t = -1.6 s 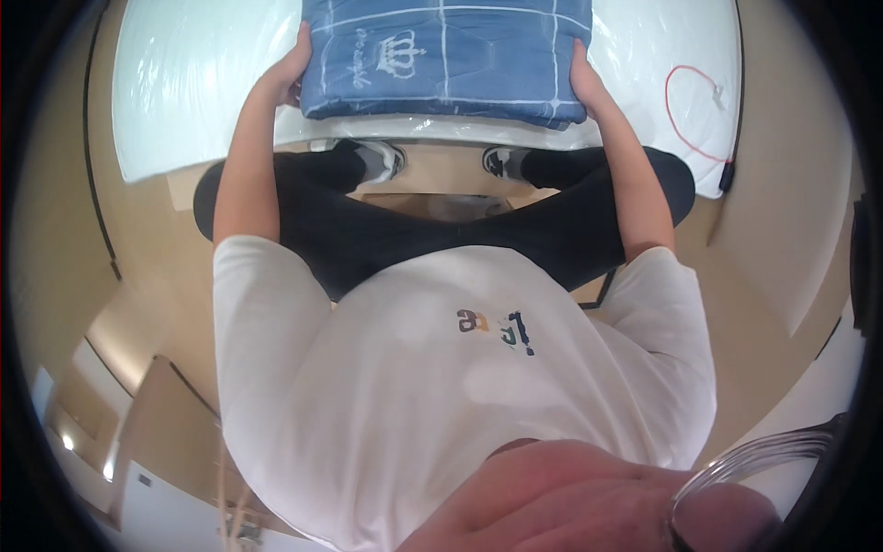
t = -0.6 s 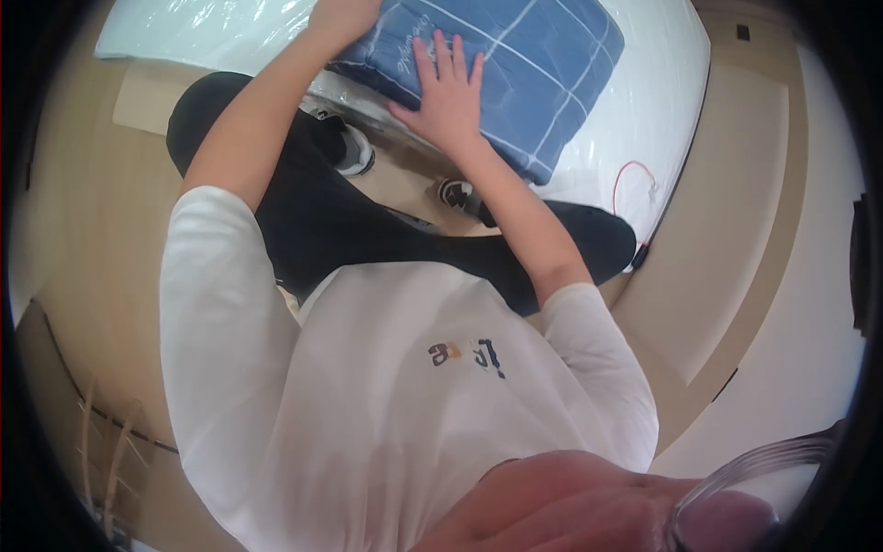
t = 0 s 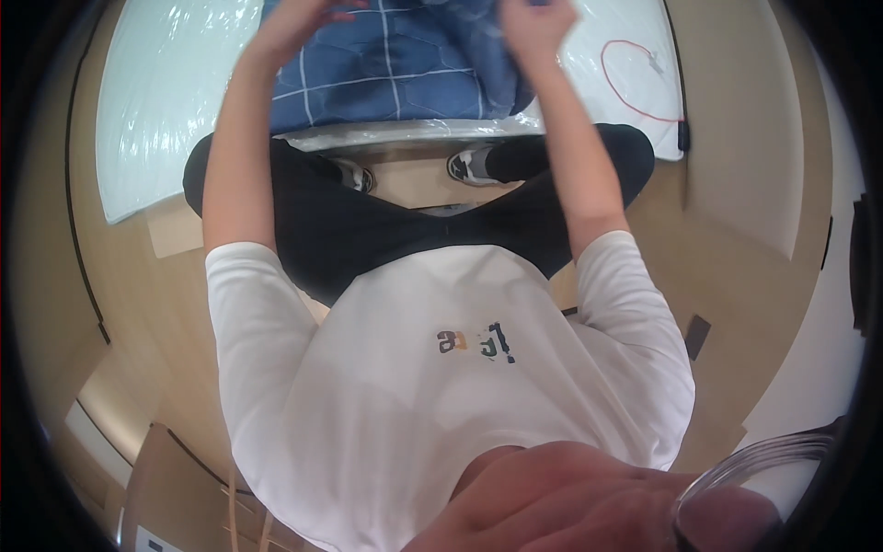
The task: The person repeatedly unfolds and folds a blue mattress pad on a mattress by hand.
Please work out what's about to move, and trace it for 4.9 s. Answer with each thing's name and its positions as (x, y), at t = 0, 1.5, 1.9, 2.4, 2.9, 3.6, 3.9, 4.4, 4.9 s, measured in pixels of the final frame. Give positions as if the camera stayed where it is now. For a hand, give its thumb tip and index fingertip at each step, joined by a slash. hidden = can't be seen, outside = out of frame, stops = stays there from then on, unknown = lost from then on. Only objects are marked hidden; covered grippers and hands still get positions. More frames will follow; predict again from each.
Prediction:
blue checked mattress pad: (400, 62) (351, 56) (415, 41) (391, 37) (371, 44) (402, 42) (407, 38) (400, 42) (379, 112)
left hand: outside (241, 75)/(229, 71) (370, 91)/(365, 63) (387, 91)/(331, 53) (393, 93)/(339, 57) (219, 31)/(207, 64) (210, 40)/(211, 64) (249, 8)/(225, 32) (120, 250)/(125, 224)
right hand: (507, 1)/outside (489, 81)/(505, 66) (693, 62)/(693, 69) (641, 75)/(653, 79) outside (513, 114)/(530, 112) (572, 61)/(565, 75) (594, 146)/(602, 148) (705, 223)/(692, 205)

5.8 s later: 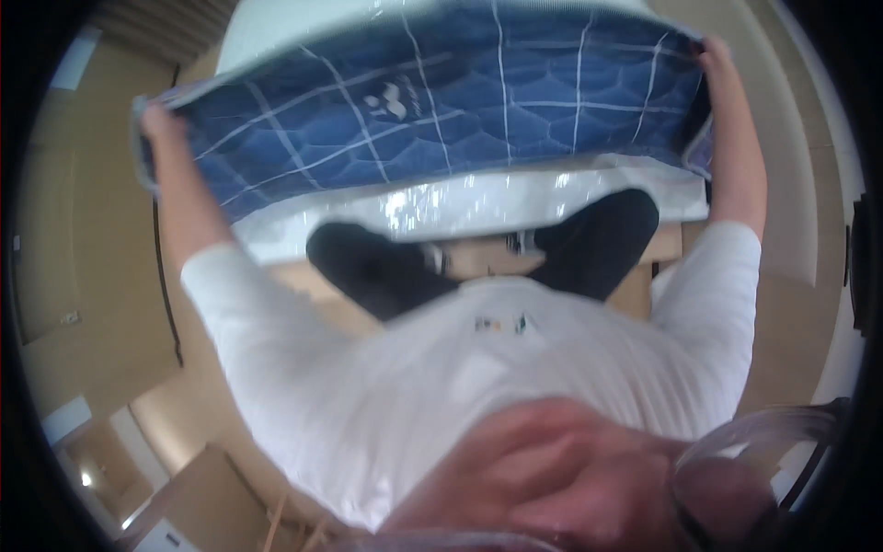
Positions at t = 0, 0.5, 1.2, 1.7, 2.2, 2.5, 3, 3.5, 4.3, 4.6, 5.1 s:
blue checked mattress pad: (435, 97) (441, 71) (428, 113) (450, 198) (450, 170) (468, 165) (457, 168) (419, 170) (444, 158) (494, 150) (538, 162)
left hand: (149, 115)/(157, 111) (200, 241)/(207, 230) (225, 210)/(231, 210) (221, 321)/(226, 316) (223, 296)/(228, 288) (226, 271)/(232, 264) (281, 106)/(270, 113) (273, 223)/(253, 236) (369, 190)/(378, 161) (402, 217)/(413, 192) (353, 235)/(345, 197)
right hand: (713, 61)/(706, 59) (718, 122)/(708, 117) (691, 127)/(685, 122) (769, 211)/(760, 200) (758, 185)/(749, 179) (733, 159)/(727, 160) (623, 77)/(618, 78) (452, 168)/(452, 141) (469, 163)/(465, 142) (593, 148)/(597, 133) (712, 195)/(703, 200)

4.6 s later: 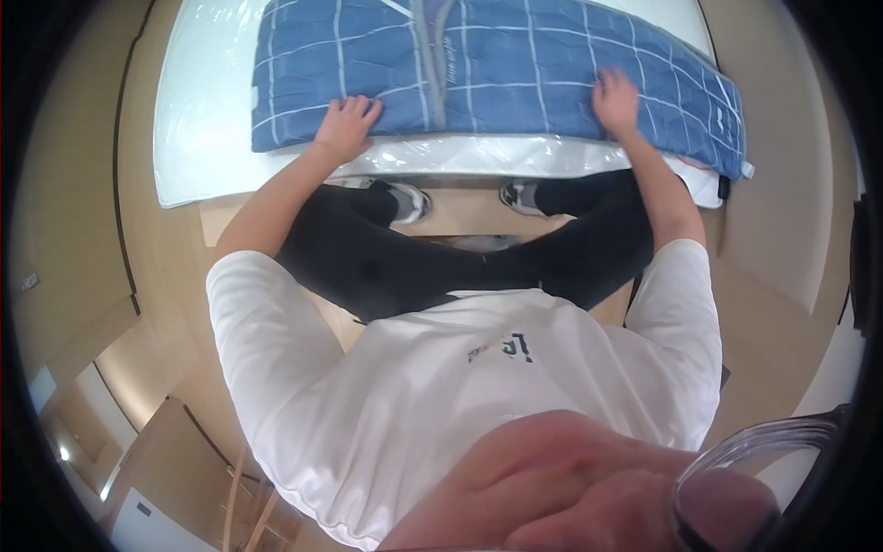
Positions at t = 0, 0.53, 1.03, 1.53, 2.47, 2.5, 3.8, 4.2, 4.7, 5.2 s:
blue checked mattress pad: (483, 66) (532, 88) (464, 82) (414, 83) (460, 74) (475, 71) (482, 81) (483, 100) (497, 99) (506, 113)
left hand: (362, 136)/(378, 106) (302, 157)/(297, 112) (366, 132)/(355, 76) (370, 115)/(350, 81) (405, 126)/(393, 85) (421, 122)/(412, 82) (476, 123)/(472, 116) (361, 37)/(365, 55) (373, 45)/(377, 60) (405, 50)/(399, 60)
right hand: (598, 84)/(605, 70) (712, 166)/(700, 169) (630, 71)/(657, 67) (454, 134)/(458, 108) (641, 76)/(641, 84) (657, 76)/(659, 85) (589, 70)/(601, 65) (593, 73)/(602, 68) (593, 86)/(606, 74) (614, 86)/(613, 80)

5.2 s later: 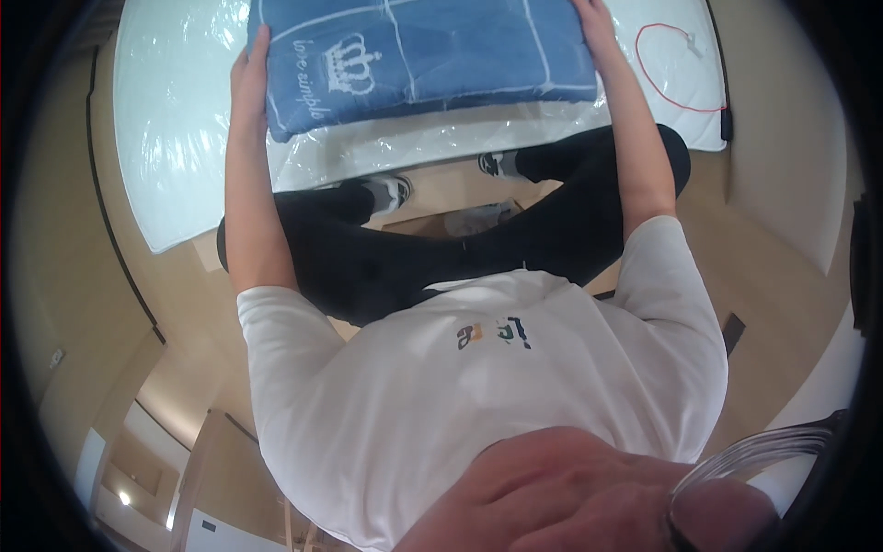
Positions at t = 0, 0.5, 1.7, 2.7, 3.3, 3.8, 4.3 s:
blue checked mattress pad: (424, 52) (409, 7) (503, 27) (317, 33) (325, 42) (370, 26) (366, 25)
left hand: (269, 28)/(281, 38) (256, 63)/(276, 81) (406, 66)/(380, 58) (118, 225)/(130, 228) (283, 81)/(283, 81) (386, 86)/(349, 45) (386, 99)/(346, 58)
right hand: outside (563, 5)/(571, 15) outside (462, 70)/(490, 35) outside (659, 59)/(678, 47) outside

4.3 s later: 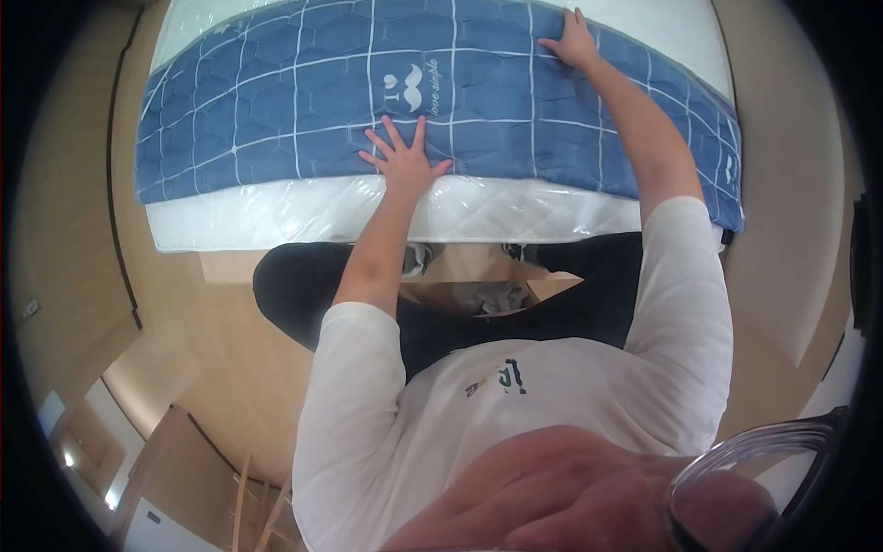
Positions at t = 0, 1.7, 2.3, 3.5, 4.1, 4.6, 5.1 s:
blue checked mattress pad: (441, 90) (486, 122) (460, 106) (498, 270) (471, 107) (444, 129) (398, 113)
left hand: (446, 165)/(420, 119) (115, 172)/(121, 163) (109, 243)/(122, 229) (136, 329)/(138, 312) (188, 205)/(194, 215) (275, 62)/(254, 56) (240, 146)/(225, 131)
right hand: (543, 38)/(559, 22) (745, 169)/(737, 157) (790, 207)/(783, 192) (779, 268)/(773, 261) (748, 168)/(744, 168) (628, 67)/(636, 70) (406, 120)/(405, 88)

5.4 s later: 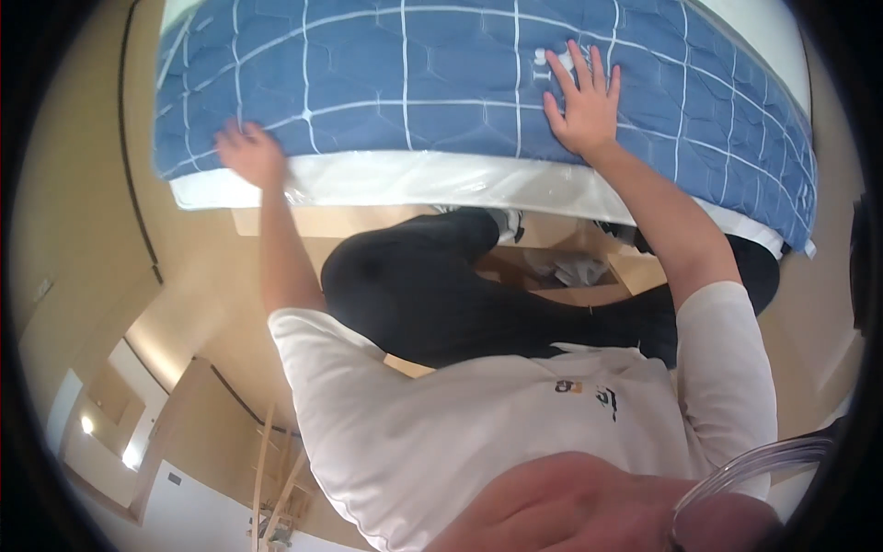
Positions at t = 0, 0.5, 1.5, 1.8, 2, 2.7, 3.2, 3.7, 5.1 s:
blue checked mattress pad: (490, 80) (479, 85) (652, 111) (691, 138) (698, 149) (613, 105) (626, 104) (622, 99) (645, 131)
left hand: (265, 113)/(243, 109) (173, 129)/(174, 119) (494, 132)/(520, 108) (498, 146)/(517, 106) (542, 154)/(559, 96) (540, 129)/(555, 91) (557, 147)/(572, 101) (583, 154)/(579, 103) (669, 231)/(682, 216)
right hand: (559, 93)/(558, 55) (560, 91)/(558, 54) (774, 204)/(763, 201) (798, 229)/(785, 223) (819, 220)/(817, 214) (642, 178)/(652, 143) (660, 183)/(670, 145) (771, 151)/(758, 146) (666, 144)/(672, 119)

